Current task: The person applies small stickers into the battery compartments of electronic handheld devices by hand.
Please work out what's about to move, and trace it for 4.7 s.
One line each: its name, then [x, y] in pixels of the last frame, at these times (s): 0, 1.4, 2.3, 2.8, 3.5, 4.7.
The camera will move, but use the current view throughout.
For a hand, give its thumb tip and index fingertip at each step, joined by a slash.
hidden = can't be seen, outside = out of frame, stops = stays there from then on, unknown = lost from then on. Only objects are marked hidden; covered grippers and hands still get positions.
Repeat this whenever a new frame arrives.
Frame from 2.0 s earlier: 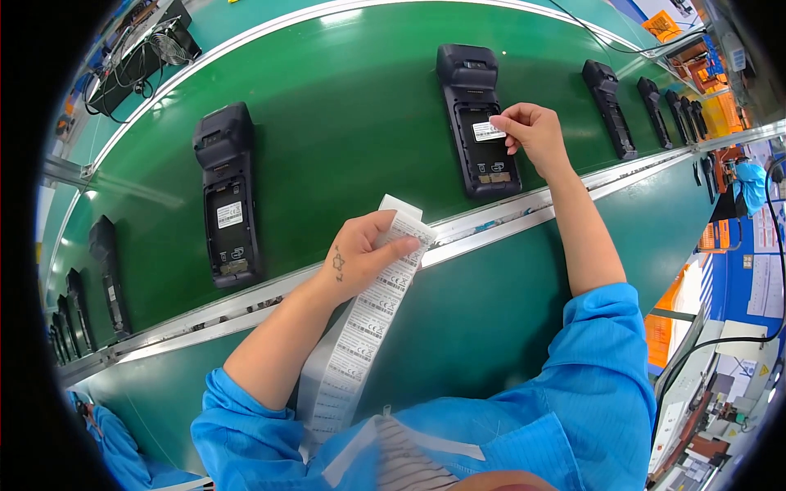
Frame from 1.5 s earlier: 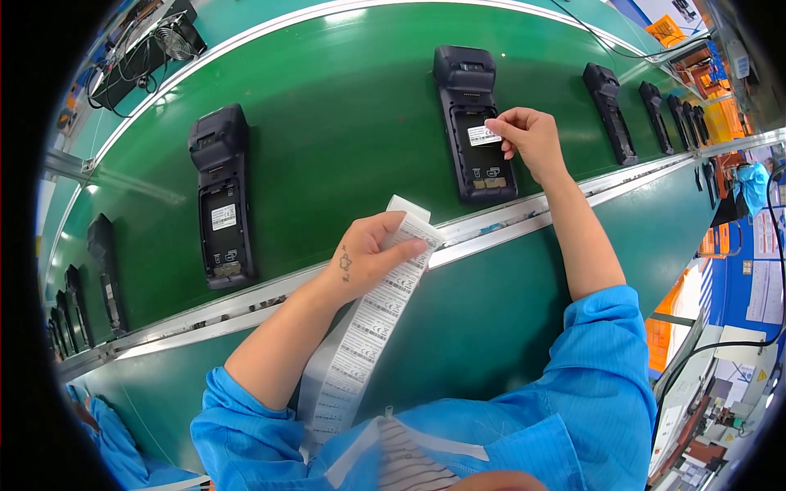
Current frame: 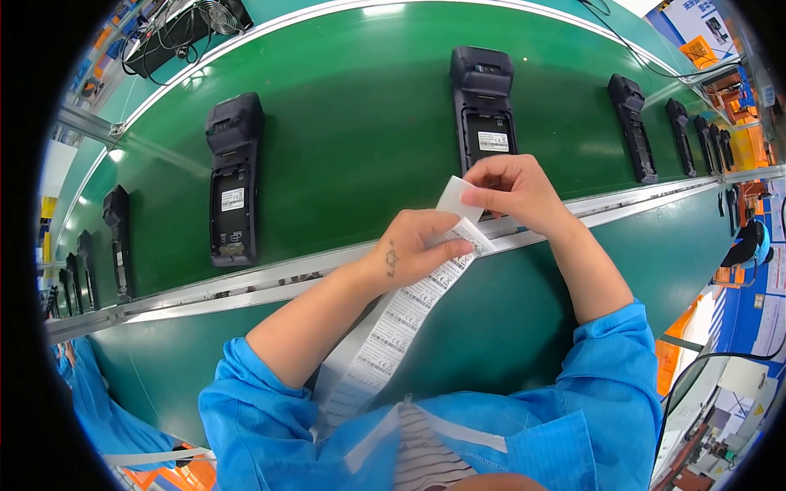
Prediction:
long white label backing strip: [399, 319] [443, 314] [468, 307] [475, 302] [508, 277] [534, 276]
small white barcode sticker: hidden hidden hidden hidden [552, 204] [637, 141]
left hand: [471, 247]/[466, 245] [510, 243]/[509, 235] [536, 241]/[540, 223] [543, 240]/[543, 237] [538, 213]/[534, 217] [557, 220]/[552, 220]
right hand: [464, 197]/[472, 200] [494, 126]/[499, 129] [486, 131]/[496, 133] [528, 157]/[536, 159] [554, 220]/[554, 213] [639, 135]/[639, 139]

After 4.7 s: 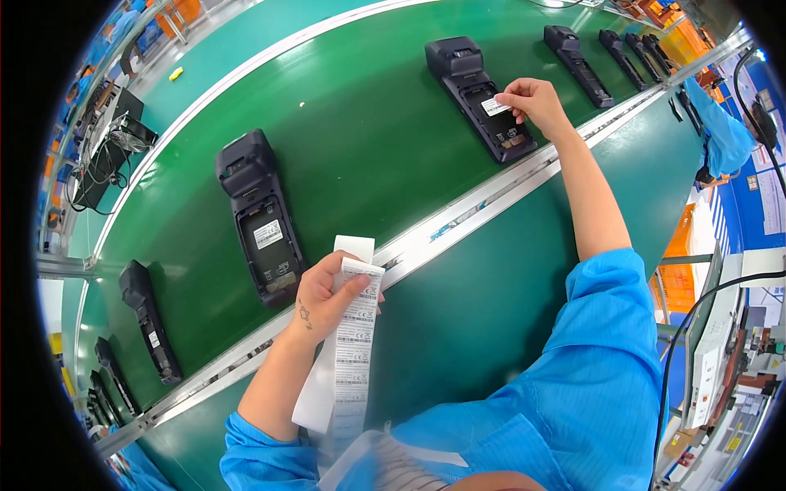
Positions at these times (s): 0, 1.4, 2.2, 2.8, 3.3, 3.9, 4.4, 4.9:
long white label backing strip: [354, 346] [382, 328] [401, 323] [420, 317] [427, 317] [431, 296] [447, 298] [455, 291]
left hand: [366, 277]/[368, 274] [399, 263]/[403, 259] [422, 268]/[427, 264] [428, 261]/[435, 252] [446, 249]/[458, 241] [441, 217]/[447, 207] [461, 223]/[464, 214] [470, 214]/[472, 207]
right hand: [498, 95]/[503, 99] [486, 104]/[495, 105] [402, 219]/[405, 209] [420, 221]/[435, 221] [426, 215]/[430, 214] [434, 182]/[431, 178] [477, 101]/[480, 103] [478, 105]/[484, 107]

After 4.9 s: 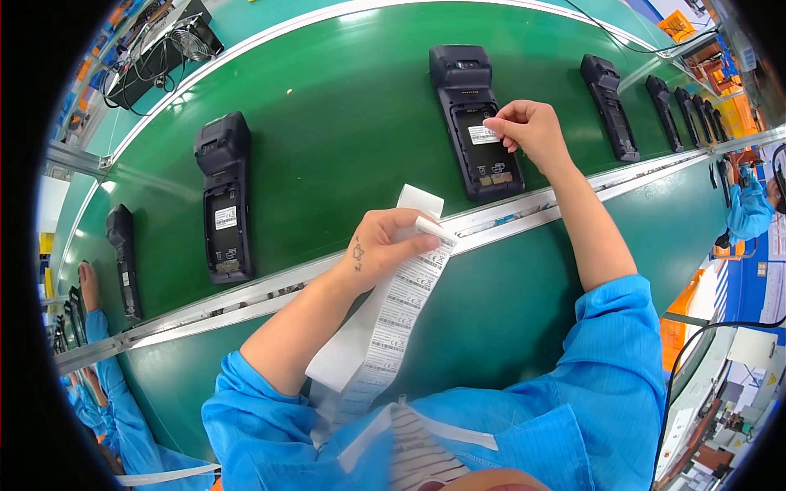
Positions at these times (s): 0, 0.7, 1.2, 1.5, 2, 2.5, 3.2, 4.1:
long white label backing strip: [395, 319] [411, 315] [426, 304] [443, 294] [446, 293] [455, 283] [468, 281] outside
left hand: [434, 244]/[442, 235] [452, 240]/[457, 233] [467, 229]/[470, 222] [490, 220]/[493, 212] [477, 184]/[485, 187] [481, 184]/[490, 184] [497, 183]/[503, 184] unknown
right hand: [489, 121]/[495, 125] [485, 126]/[492, 129] [493, 127]/[509, 129] [506, 123]/[518, 115] [487, 226]/[496, 225] [490, 222]/[499, 218] [504, 218]/[513, 217] [516, 161]/[524, 170]

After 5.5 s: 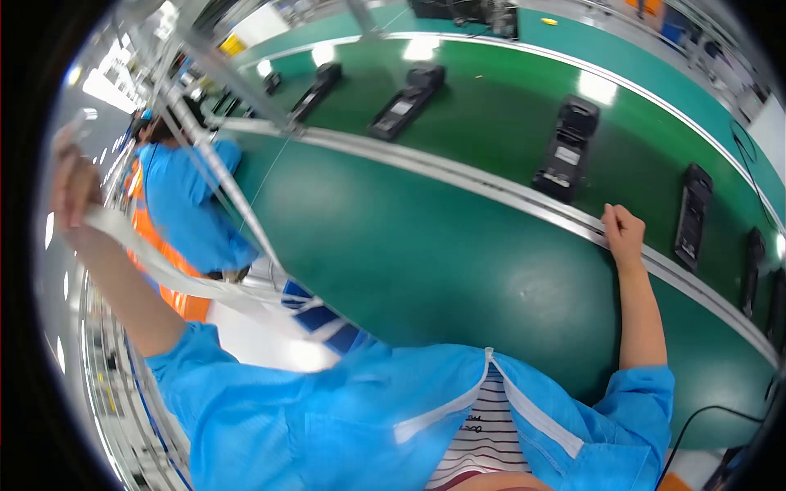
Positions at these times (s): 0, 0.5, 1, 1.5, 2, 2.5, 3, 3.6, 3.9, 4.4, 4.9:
long white label backing strip: [166, 270] [487, 239] [534, 258] [551, 265] [564, 267] [563, 278] [565, 280] [567, 268] [569, 273] [581, 279] [584, 286]
small white barcode sticker: hidden hidden hidden hidden hidden hidden [637, 236] [649, 213] [679, 216] [668, 217] [666, 217]
left hand: [78, 168]/[97, 108] [577, 187]/[577, 201] [619, 214]/[615, 226] [623, 212]/[621, 229] [627, 212]/[629, 222] [640, 228]/[635, 236] [644, 224]/[627, 238] [630, 241]/[626, 242] [636, 247]/[631, 253] [642, 264]/[641, 272] [645, 268]/[645, 276]
right hand: [599, 207]/[601, 221] [607, 219]/[606, 231] [621, 224]/[623, 229] [625, 227]/[632, 234] [639, 228]/[643, 236] [638, 234]/[639, 245] [644, 236]/[648, 238] [658, 223]/[659, 226] [690, 214]/[691, 219] [673, 212]/[675, 217] [672, 212]/[674, 218]

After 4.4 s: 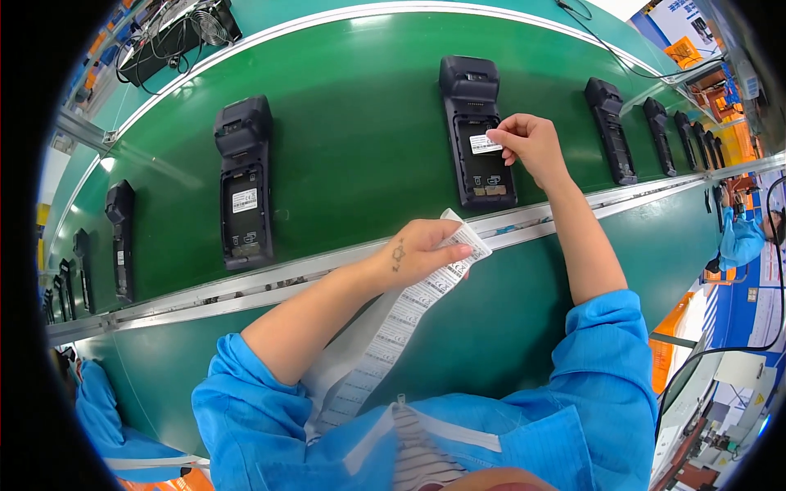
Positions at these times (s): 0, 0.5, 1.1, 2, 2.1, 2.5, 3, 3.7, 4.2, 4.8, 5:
long white label backing strip: [399, 322] [411, 323] [421, 315] [446, 310] [448, 311] [464, 300] [483, 307] [487, 310] [498, 306] [507, 299] [516, 284]
left hand: [473, 250]/[478, 251] [482, 246]/[488, 249] [484, 241]/[493, 237] [505, 241]/[514, 232] [506, 250]/[514, 243] [511, 217]/[518, 209] [536, 230]/[537, 225] [555, 254]/[548, 251] [564, 252]/[557, 249] [568, 229]/[564, 225] [566, 210]/[560, 215]
right hand: [490, 132]/[497, 136] [488, 133]/[494, 137] [491, 161]/[500, 162] [508, 206]/[516, 205] [510, 211]/[517, 212] [505, 181]/[506, 187] [507, 131]/[509, 132] [479, 133]/[486, 137] [474, 137]/[485, 140] [563, 174]/[569, 181] [573, 196]/[570, 193]

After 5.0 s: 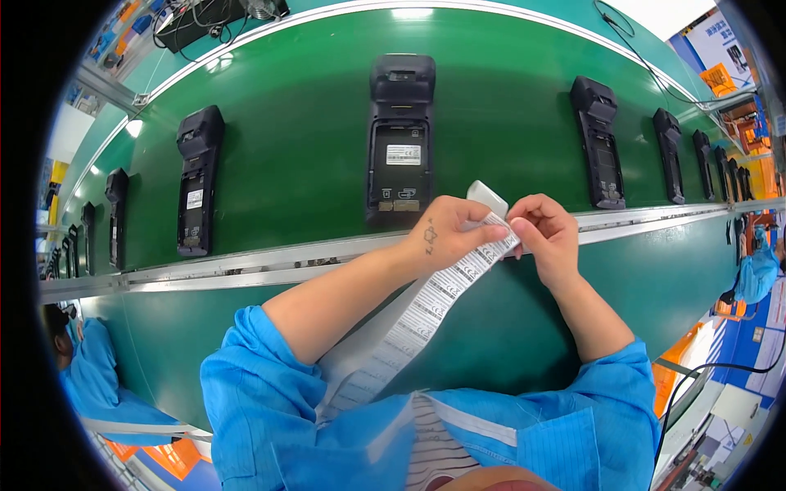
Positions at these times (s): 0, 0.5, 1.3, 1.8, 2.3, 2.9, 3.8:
long white label backing strip: [425, 312] [437, 300] [462, 297] [469, 296] [482, 292] [497, 296] [513, 297]
small white barcode sticker: [502, 230] [504, 210] [603, 151] [595, 155] stops
left hand: [503, 235]/[501, 239] [501, 214]/[493, 234] [523, 237]/[518, 236] [530, 240]/[524, 241] [539, 235]/[535, 236] [554, 238]/[558, 242] [570, 244]/[577, 233]
right hand: [514, 219]/[514, 215] [517, 222]/[522, 217] [611, 145]/[611, 149] [601, 150]/[602, 153] [598, 149]/[601, 153] [594, 153]/[599, 158] [572, 209]/[582, 213]

